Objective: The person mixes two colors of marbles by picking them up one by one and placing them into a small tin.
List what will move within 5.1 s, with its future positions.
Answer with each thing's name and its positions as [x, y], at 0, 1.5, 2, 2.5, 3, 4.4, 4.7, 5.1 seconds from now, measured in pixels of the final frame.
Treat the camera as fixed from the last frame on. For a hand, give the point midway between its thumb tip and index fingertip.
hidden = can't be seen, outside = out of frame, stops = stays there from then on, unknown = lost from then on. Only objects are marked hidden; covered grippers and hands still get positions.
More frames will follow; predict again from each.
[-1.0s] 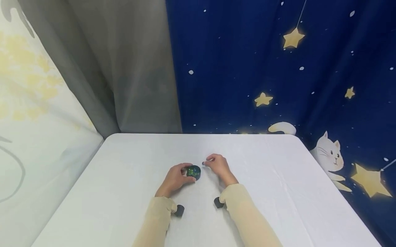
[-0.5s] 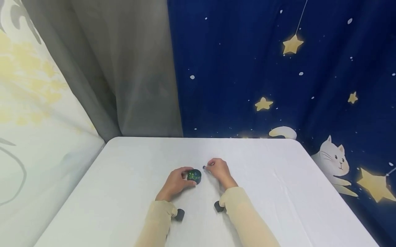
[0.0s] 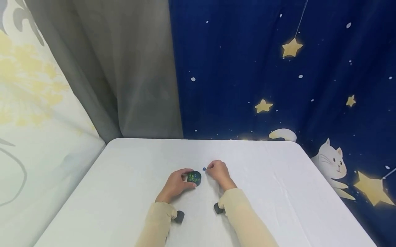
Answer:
dark glass marble: hidden [204, 163] [201, 159] [197, 156] [196, 154] hidden hidden hidden
right hand: [204, 171] [200, 164] [197, 160] [194, 156] [192, 154] [197, 162] [198, 165] [199, 167]

